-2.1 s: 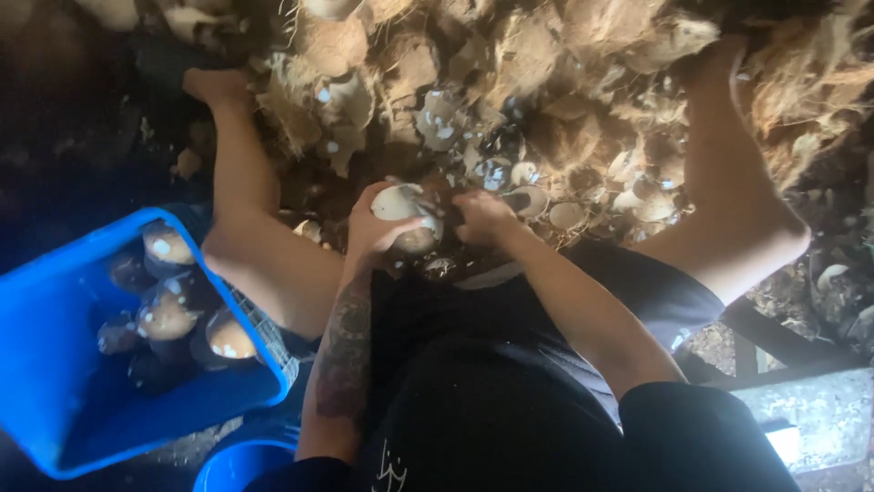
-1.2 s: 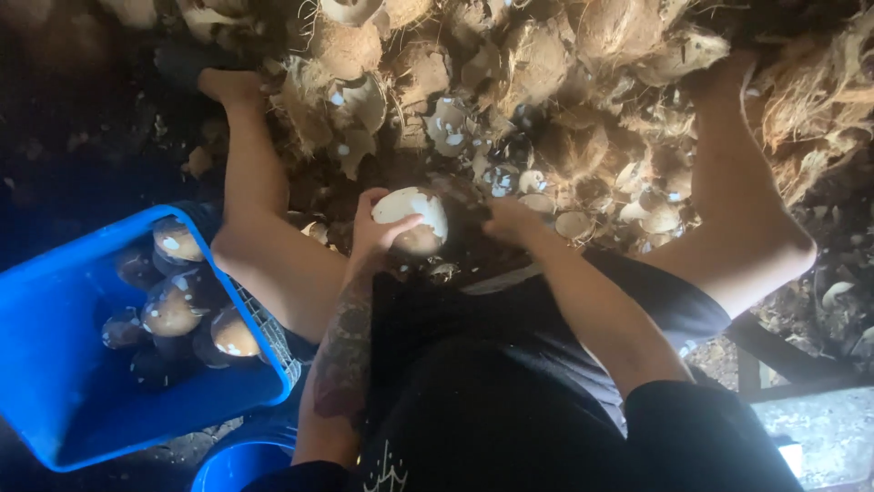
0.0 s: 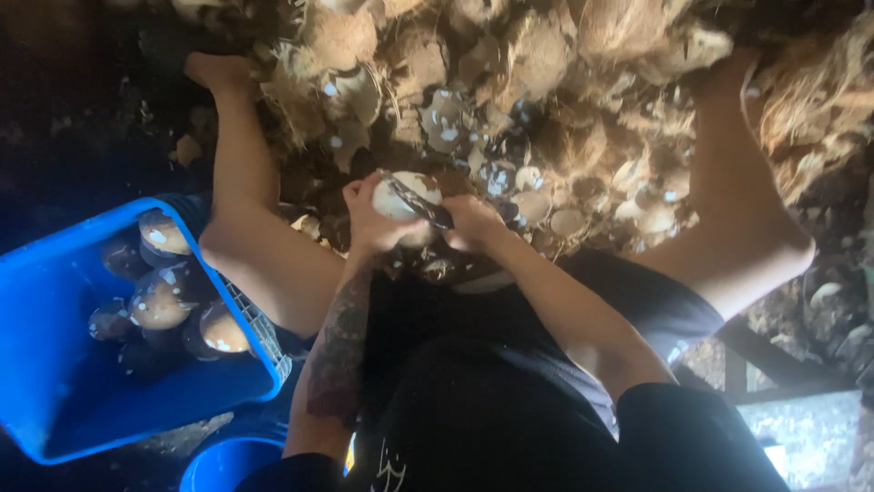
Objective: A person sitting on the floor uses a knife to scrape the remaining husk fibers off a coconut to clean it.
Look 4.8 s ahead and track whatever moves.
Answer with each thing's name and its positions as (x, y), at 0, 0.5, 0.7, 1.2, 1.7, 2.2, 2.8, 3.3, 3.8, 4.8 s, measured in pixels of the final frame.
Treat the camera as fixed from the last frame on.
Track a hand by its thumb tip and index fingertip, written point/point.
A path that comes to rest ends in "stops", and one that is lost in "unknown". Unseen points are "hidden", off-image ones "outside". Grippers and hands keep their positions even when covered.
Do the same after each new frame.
partly peeled coconut: (407, 205) (410, 210) (415, 216) (419, 216) (413, 204) (420, 212) (413, 214) (421, 217) stops
knife with dark handle: (426, 206) (460, 189) (490, 194) (437, 196) (417, 198) (485, 197) (437, 176) (422, 209) (504, 183) (502, 187)
left hand: (427, 223)/(386, 178) (433, 222)/(389, 179) (436, 235)/(392, 182) (445, 241)/(409, 186) (440, 225)/(388, 174) (450, 232)/(395, 181) (430, 224)/(392, 174) (448, 238)/(404, 185) (447, 229)/(402, 183) (450, 236)/(404, 182)
right hand: (447, 231)/(445, 218) (479, 216)/(481, 198) (503, 217)/(510, 216) (469, 225)/(471, 213) (447, 229)/(451, 209) (497, 218)/(507, 213) (440, 215)/(438, 183) (455, 233)/(439, 180) (510, 214)/(517, 191) (515, 210)/(511, 203)

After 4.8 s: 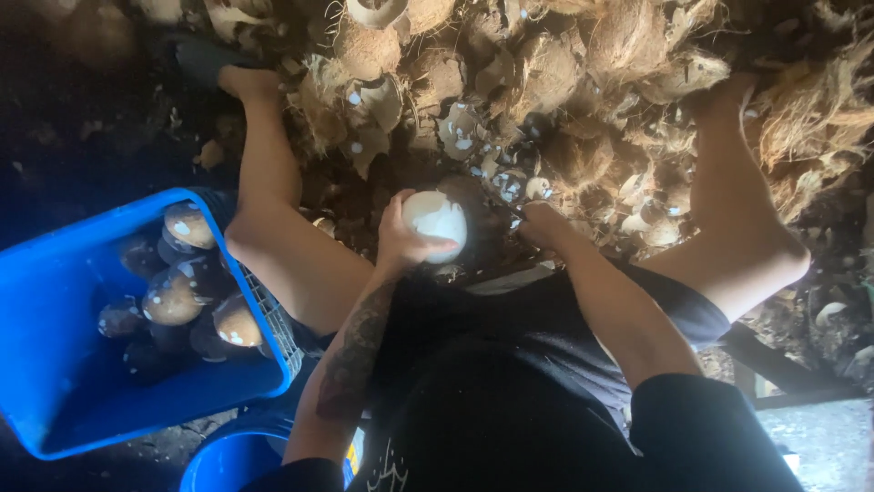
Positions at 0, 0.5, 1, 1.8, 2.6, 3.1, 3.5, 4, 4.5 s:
knife with dark handle: (507, 202) (452, 213) (464, 201) (434, 219) (460, 218) (452, 216) (466, 211) (497, 211) (469, 200)
left hand: (459, 245)/(415, 193) (459, 241)/(411, 187) (421, 219)/(432, 212) (454, 248)/(416, 195) (453, 230)/(423, 196) (458, 235)/(423, 196) (457, 236)/(424, 200) (453, 236)/(423, 201) (448, 235)/(422, 201)
right hand: (520, 224)/(516, 218) (476, 235)/(475, 223) (452, 215)/(461, 210) (461, 250)/(464, 217) (495, 241)/(485, 221) (479, 240)/(477, 219) (497, 242)/(500, 232) (511, 232)/(513, 224) (487, 228)/(489, 212)

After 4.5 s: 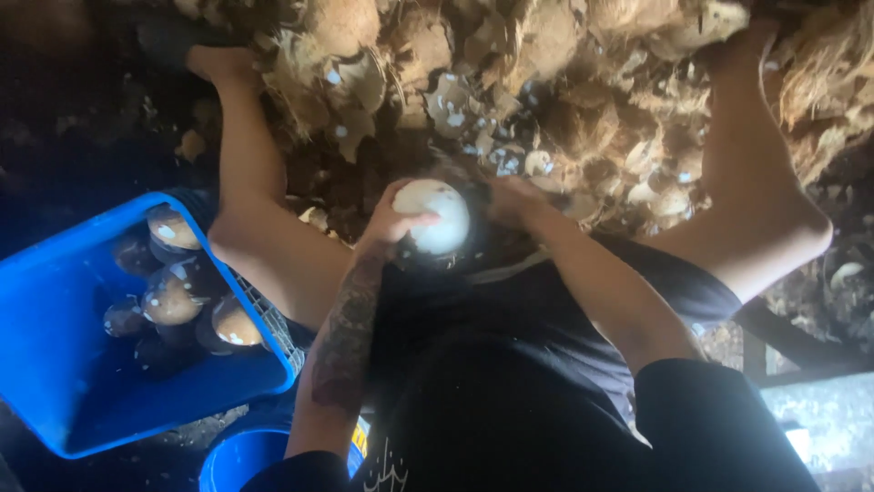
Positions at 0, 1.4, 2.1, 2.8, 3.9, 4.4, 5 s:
knife with dark handle: (471, 178) (494, 198) (465, 196) (449, 195) (431, 202) (440, 191) (437, 194)
left hand: (448, 218)/(421, 182) (461, 220)/(419, 184) (458, 219)/(421, 184) (439, 200)/(421, 190) (422, 200)/(399, 185) (420, 193)/(400, 184) (420, 190)/(401, 178)
right hand: (492, 206)/(493, 189) (509, 225)/(513, 215) (486, 228)/(492, 213) (473, 223)/(472, 206) (464, 223)/(458, 207) (468, 220)/(468, 209) (457, 221)/(456, 216)

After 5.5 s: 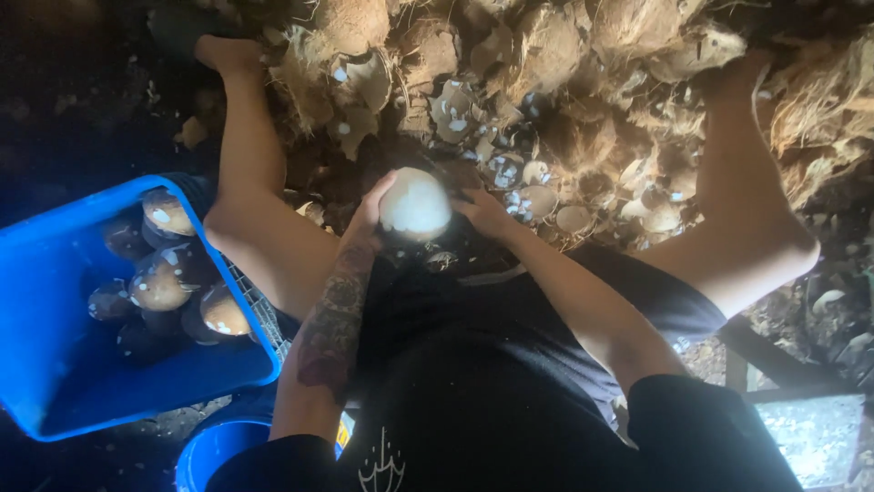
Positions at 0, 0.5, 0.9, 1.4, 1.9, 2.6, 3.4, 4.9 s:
partly peeled coconut: (415, 206) (426, 199) (415, 186) (413, 189) (414, 198) (428, 195) (426, 198) (420, 194)
knife with dark handle: (453, 193) (459, 146) (456, 158) (484, 177) (445, 184) (422, 221) (447, 197) (425, 225)
left hand: (399, 166)/(410, 177) (387, 169)/(415, 190) (404, 163)/(397, 164) (413, 168)/(405, 167) (381, 161)/(385, 166) (387, 170)/(404, 174) (384, 176)/(399, 178) (389, 151)/(399, 156)
right hand: (453, 202)/(464, 191) (460, 171)/(451, 169) (437, 195)/(446, 186) (475, 215)/(477, 222) (465, 233)/(465, 221) (471, 245)/(462, 237) (473, 243)/(473, 229) (472, 248)/(467, 239)

